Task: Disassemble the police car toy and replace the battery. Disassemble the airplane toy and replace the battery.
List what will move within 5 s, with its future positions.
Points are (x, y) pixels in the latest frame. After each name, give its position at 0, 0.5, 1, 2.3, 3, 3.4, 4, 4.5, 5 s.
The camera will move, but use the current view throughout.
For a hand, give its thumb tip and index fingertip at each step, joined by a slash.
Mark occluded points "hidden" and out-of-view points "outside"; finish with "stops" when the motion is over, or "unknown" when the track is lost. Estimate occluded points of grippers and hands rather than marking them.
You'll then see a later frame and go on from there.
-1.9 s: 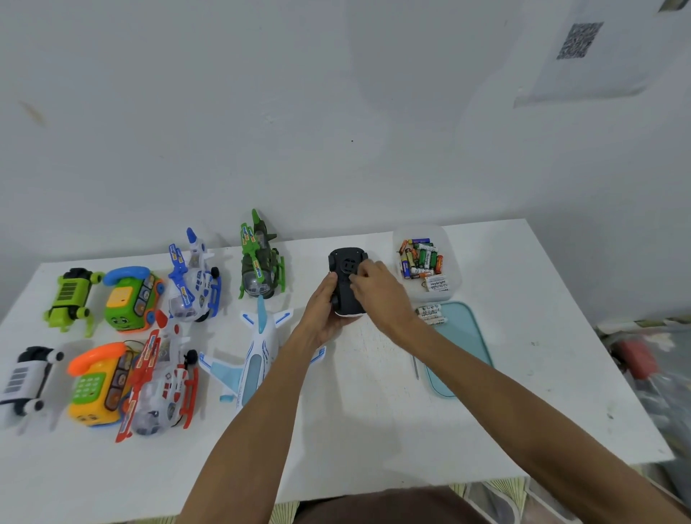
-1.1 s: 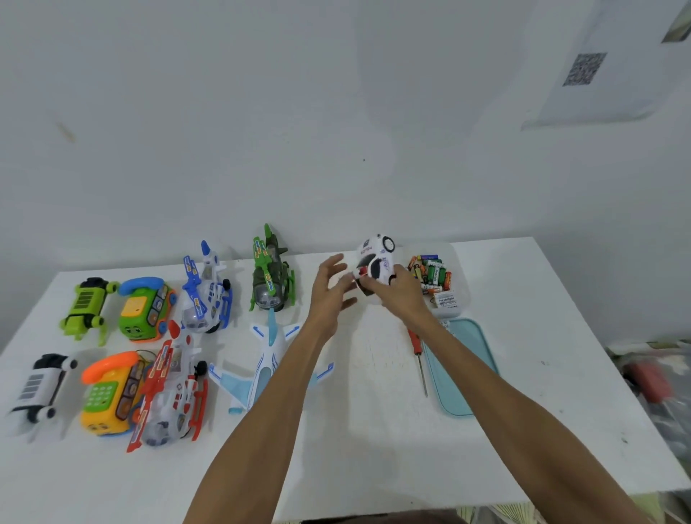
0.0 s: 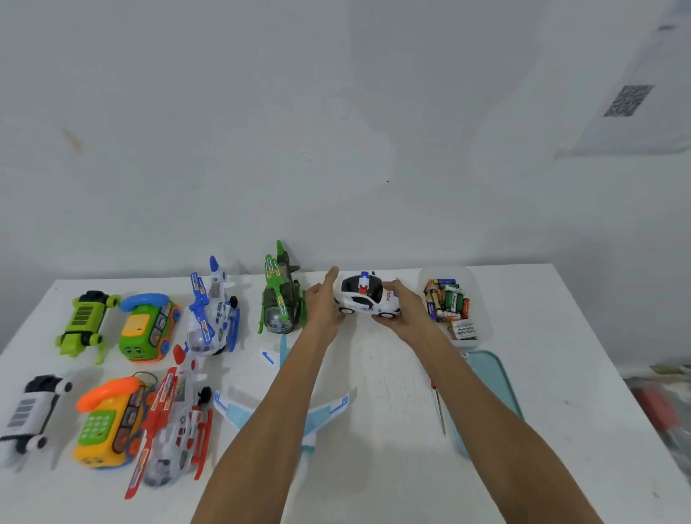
white police car toy: (366, 296) (354, 303) stops
white and blue toy airplane: (283, 414) (283, 414) (283, 414) (264, 444) (337, 400) (375, 395) (344, 392) (343, 391) (342, 387)
red-handled screwdriver: (437, 400) (437, 400) (437, 400) (437, 400) (437, 400) (437, 400) (419, 393) (396, 318) (372, 328)
left hand: (339, 272)/(341, 284) (342, 301)/(341, 285) (333, 309)/(328, 286) (261, 451)/(268, 384) (317, 355)/(326, 357) (360, 363)/(365, 352) (336, 356)/(343, 363) (331, 362)/(338, 355) (338, 364)/(337, 341)
right hand: (379, 288)/(378, 289) (357, 305)/(371, 311) (358, 312)/(367, 298) (313, 456)/(299, 394) (365, 363)/(367, 355) (391, 351)/(384, 353) (427, 363)/(433, 348) (394, 316)/(402, 309) (371, 324)/(378, 317)

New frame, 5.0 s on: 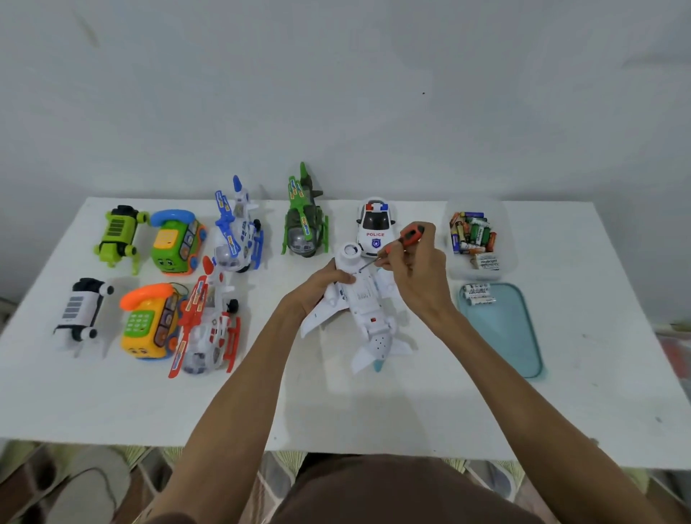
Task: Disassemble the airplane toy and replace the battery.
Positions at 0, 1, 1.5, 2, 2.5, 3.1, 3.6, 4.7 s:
white and blue toy airplane: (363, 301) (345, 264) (343, 260) (342, 260) (344, 260) (342, 261) (337, 267) (342, 269)
red-handled screwdriver: (397, 244) (393, 221) (393, 230) (384, 232) (382, 230) (379, 210) (373, 219) (393, 206)
left hand: (359, 282)/(358, 265) (344, 250)/(340, 213) (340, 231)/(337, 207) (339, 231)/(336, 204) (345, 234)/(338, 204) (340, 239)/(341, 208) (326, 245)/(330, 200) (329, 249)/(340, 203)
right hand: (396, 241)/(404, 235) (392, 218)/(403, 218) (383, 217)/(399, 213) (400, 207)/(412, 204) (397, 216)/(402, 204) (377, 209)/(386, 197) (380, 221)/(384, 205) (393, 196)/(398, 196)

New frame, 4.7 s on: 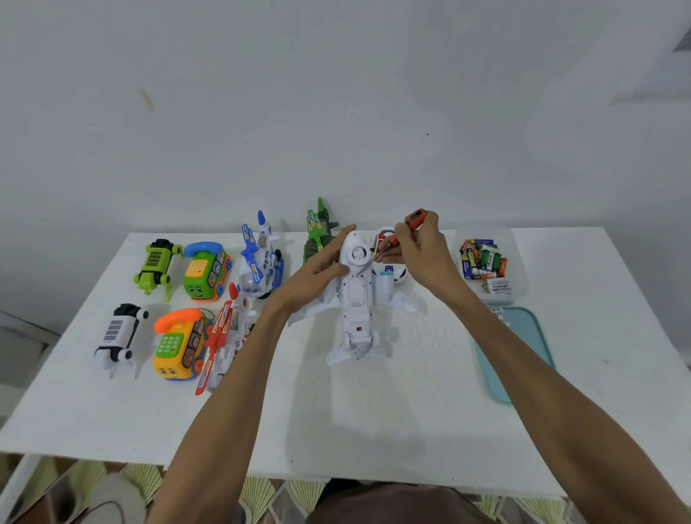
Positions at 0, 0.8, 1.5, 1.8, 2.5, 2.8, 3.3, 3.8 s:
red-handled screwdriver: (402, 233) (402, 232) (373, 271) (384, 267) (437, 283) (433, 287) (430, 240) (385, 283)
white battery cover: (357, 292) (357, 292) (352, 288) (354, 289) (435, 319) hidden hidden hidden
right hand: (401, 225)/(406, 225) (389, 232)/(391, 234) (354, 280)/(359, 264) (359, 276)/(361, 266) (430, 290)/(432, 285) (427, 289)/(434, 296) (428, 235)/(437, 235) (378, 283)/(383, 274)

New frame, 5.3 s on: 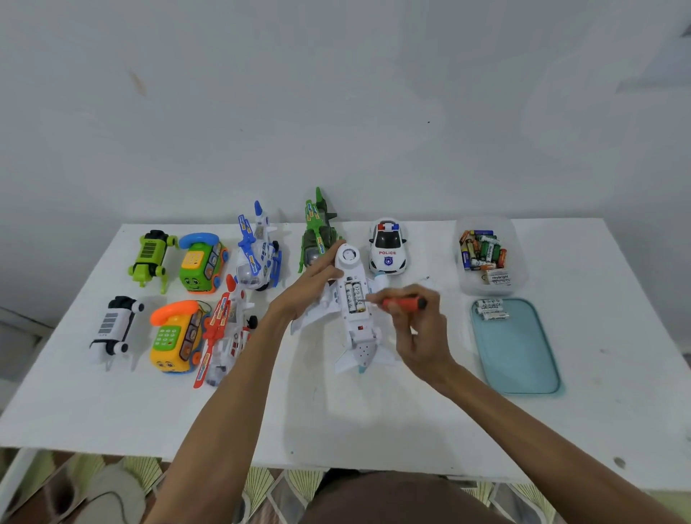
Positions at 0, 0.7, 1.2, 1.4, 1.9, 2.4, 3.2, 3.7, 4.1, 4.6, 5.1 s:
white and blue toy airplane: (355, 303) (358, 302) (361, 303) (362, 304) (361, 305) (371, 299) (421, 325) (426, 328) (412, 326) (409, 330) (411, 331)
red-handled screwdriver: (395, 304) (384, 273) (379, 246) (381, 238) (399, 236) (389, 285) (521, 303) (538, 301) (484, 297) hidden hidden
white AA battery: (361, 296) (361, 296) (361, 296) (361, 296) (361, 296) (377, 294) (513, 310) (518, 305) stops
white AA battery: (350, 297) (350, 297) (350, 297) (350, 297) (350, 297) (350, 297) (350, 297) (350, 297) (350, 297) (350, 297) (432, 322)
left hand: (337, 276)/(343, 245) (342, 274)/(349, 241) (346, 277)/(355, 244) (347, 278)/(357, 247) (344, 279)/(352, 247) (353, 272)/(352, 243) (407, 299)/(417, 274) (411, 302)/(429, 280) (399, 297)/(413, 272) (397, 301)/(414, 280) (401, 302)/(413, 280)
right hand: (393, 299)/(396, 290) (380, 271)/(383, 262) (380, 239)/(383, 238) (381, 228)/(385, 229) (405, 223)/(406, 230) (373, 301)/(395, 301) (515, 315)/(532, 316) (533, 308)/(540, 306) (483, 299)/(491, 311) (455, 293)/(459, 298) (416, 317)/(420, 310)

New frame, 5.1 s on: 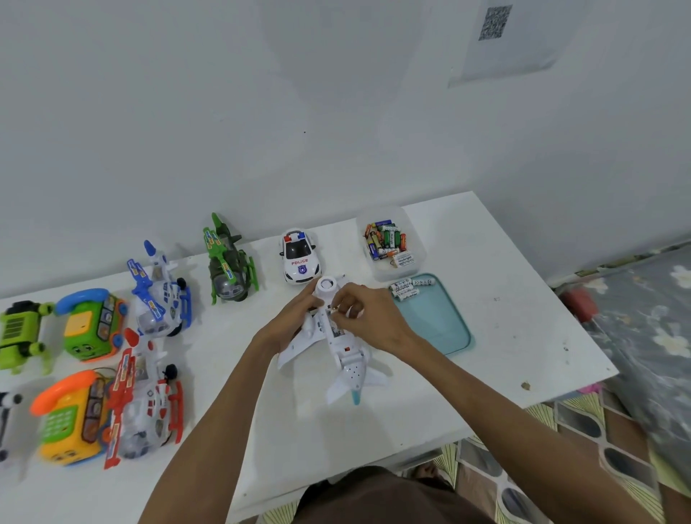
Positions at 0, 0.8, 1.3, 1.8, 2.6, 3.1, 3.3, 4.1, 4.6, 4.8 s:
white AA battery: (335, 317) (429, 286) (420, 284) stops
white AA battery: hidden (402, 257) (402, 257) (394, 254) (353, 273) (338, 313) (337, 317) (338, 322) stops
right hand: (335, 316)/(337, 308) (443, 279)/(438, 291) (425, 257)/(425, 258) (402, 258)/(403, 250) (358, 263)/(357, 264) (338, 294)/(340, 296) (334, 300)/(337, 305) (341, 321)/(336, 317) (406, 257)/(402, 250) (402, 259)/(399, 250)

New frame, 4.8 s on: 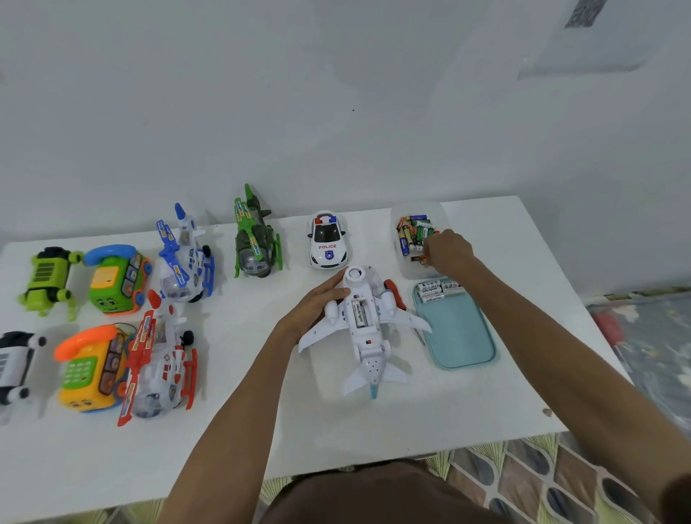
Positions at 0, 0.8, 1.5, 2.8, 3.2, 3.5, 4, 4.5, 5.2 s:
red-handled screwdriver: (398, 301) (398, 301) (398, 301) (398, 301) (398, 301) (398, 301) (396, 248) (378, 260) (391, 245)
white AA battery: (428, 259) (374, 281) (362, 311) stops
right hand: (433, 258)/(431, 249) (378, 286)/(374, 279) (361, 319)/(368, 311) (425, 258)/(419, 255) (411, 256)/(407, 258) (391, 261)/(401, 265) (399, 237)/(407, 243) (377, 260)/(381, 254) (379, 248)/(383, 255)

